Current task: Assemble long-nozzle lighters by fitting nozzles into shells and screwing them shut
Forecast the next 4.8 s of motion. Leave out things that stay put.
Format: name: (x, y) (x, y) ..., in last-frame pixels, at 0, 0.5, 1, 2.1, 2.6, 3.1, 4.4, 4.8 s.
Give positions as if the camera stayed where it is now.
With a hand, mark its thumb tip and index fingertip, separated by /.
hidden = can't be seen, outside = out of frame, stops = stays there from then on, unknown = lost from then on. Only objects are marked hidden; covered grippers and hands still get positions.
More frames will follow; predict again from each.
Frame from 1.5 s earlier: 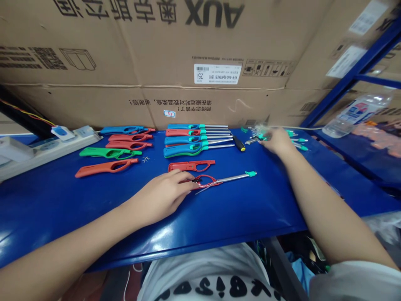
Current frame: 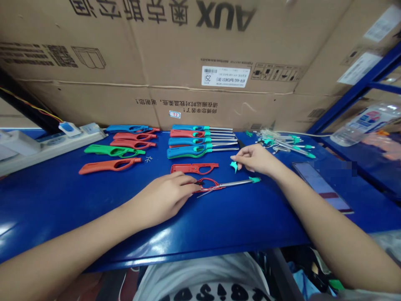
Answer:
red lighter shell with long nozzle: (209, 186) (208, 186) (209, 187) (206, 188) (203, 190) stops
green plastic trigger: (234, 166) (230, 169) (235, 166) (210, 179) (207, 186) (203, 188) stops
left hand: (191, 192)/(204, 190) (192, 193)/(202, 188) (194, 192)/(203, 187) (194, 193)/(200, 182) (193, 196)/(200, 187) (193, 198)/(199, 189) (195, 196)/(201, 191) (196, 197)/(199, 194)
right hand: (229, 158)/(237, 164) (232, 173)/(229, 171) (239, 170)/(230, 168) (218, 180)/(219, 181) (216, 187)/(218, 188) (211, 188)/(213, 191) (214, 190)/(214, 193) (219, 190)/(215, 192)

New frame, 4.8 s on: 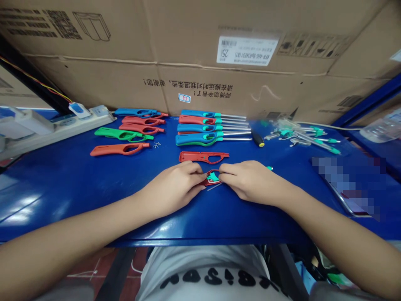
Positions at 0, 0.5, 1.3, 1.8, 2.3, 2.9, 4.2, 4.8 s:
small silver igniter with wire: hidden hidden (269, 143) (253, 136) (216, 175) (217, 188) (207, 166) (208, 168)
left hand: (205, 186)/(207, 183) (202, 186)/(207, 181) (203, 184)/(209, 180) (206, 181)/(215, 163) (211, 183)/(219, 177) (216, 196)/(224, 198) (211, 174)/(205, 172) (211, 175)/(207, 171)
right hand: (229, 181)/(224, 183) (236, 152)/(231, 151) (272, 144)/(267, 142) (253, 137)/(252, 132) (222, 181)/(212, 165) (225, 194)/(221, 187) (218, 171)/(222, 173) (219, 168)/(220, 170)

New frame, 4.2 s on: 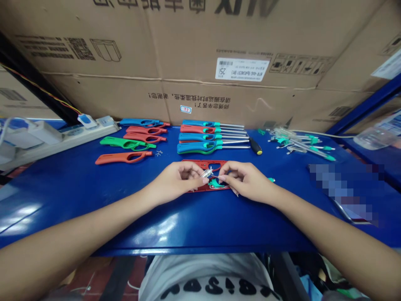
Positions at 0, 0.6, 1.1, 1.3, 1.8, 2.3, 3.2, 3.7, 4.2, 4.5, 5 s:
small silver igniter with wire: (207, 173) (209, 176) (210, 177) (210, 177) (211, 178) (211, 179) (212, 178) (211, 176) (207, 181) stops
left hand: (211, 181)/(206, 180) (211, 182)/(207, 179) (210, 184)/(208, 180) (210, 184)/(208, 179) (210, 185)/(208, 182) (210, 185)/(209, 181) (213, 183)/(212, 181) (213, 180)/(213, 179) (205, 185)/(205, 183) stops
right hand: (218, 179)/(222, 180) (219, 176)/(220, 177) (220, 177)/(218, 178) (219, 177)/(218, 179) (218, 178)/(218, 181) (217, 178)/(217, 181) (217, 175)/(222, 179) (217, 172)/(220, 177) (223, 162)/(220, 166) (223, 166)/(217, 168) (223, 189)/(209, 186)

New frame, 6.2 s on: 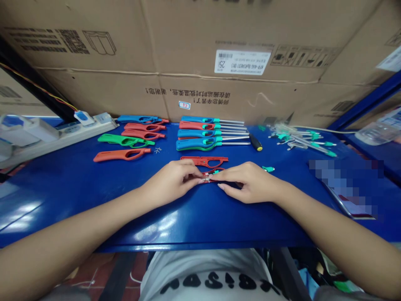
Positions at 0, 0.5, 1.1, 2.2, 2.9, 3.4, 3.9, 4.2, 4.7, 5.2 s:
left hand: (203, 180)/(207, 179) (204, 179)/(206, 180) (203, 179)/(206, 180) (199, 179)/(204, 180) (205, 192)/(220, 182) (204, 186)/(220, 182) (201, 184)/(219, 183) (203, 185)/(217, 184) (205, 179)/(214, 173) (201, 174)/(208, 163)
right hand: (223, 187)/(208, 181) (223, 185)/(208, 179) (222, 187)/(207, 182) (227, 176)/(220, 174) (229, 178)/(224, 181) (228, 178)/(223, 181) (226, 178)/(224, 181) (227, 171)/(219, 172) (230, 164)/(230, 166) (230, 160)/(229, 157)

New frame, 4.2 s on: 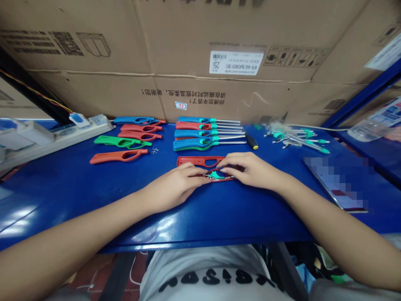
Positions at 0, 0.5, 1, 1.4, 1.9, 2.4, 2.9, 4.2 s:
red shell cover half: (200, 161) (208, 161) (208, 165) (206, 168) (207, 176) stops
left hand: (200, 184)/(214, 183) (202, 178)/(211, 172) (198, 173)/(205, 162) (198, 178)/(204, 168) (196, 183)/(203, 174) (198, 184)/(203, 175) (197, 182)/(201, 175) (205, 181)/(202, 179)
right hand: (224, 170)/(216, 171) (227, 163)/(226, 165) (226, 159)/(225, 156) (224, 166)/(217, 159) (221, 183)/(215, 171) (222, 183)/(216, 171) (223, 180)/(216, 169) (222, 176)/(223, 173)

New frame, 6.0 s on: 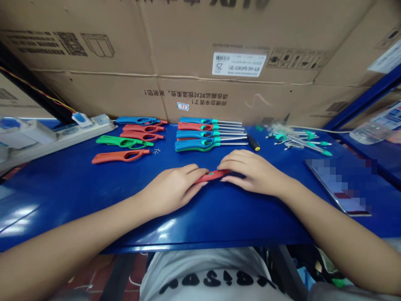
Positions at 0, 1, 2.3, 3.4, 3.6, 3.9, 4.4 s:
red lighter shell with long nozzle: (215, 176) (214, 173) (213, 179) (224, 175) (221, 176) (207, 178) (208, 177)
green plastic trigger: hidden hidden (209, 178) (222, 175) (222, 175) hidden hidden
black and yellow screwdriver: (253, 143) (253, 143) (253, 143) (255, 121) (203, 154) (181, 157) (181, 153)
left hand: (204, 184)/(208, 174) (203, 181)/(208, 173) (204, 184)/(209, 173) (198, 179)/(205, 171) (198, 178)/(202, 173) (197, 181)/(200, 178) (198, 182)/(201, 178)
right hand: (223, 181)/(218, 172) (222, 177)/(222, 172) (222, 181)/(227, 180) (265, 123)/(257, 118) (212, 154)/(203, 152) (190, 155)/(180, 154) (193, 152)/(182, 150)

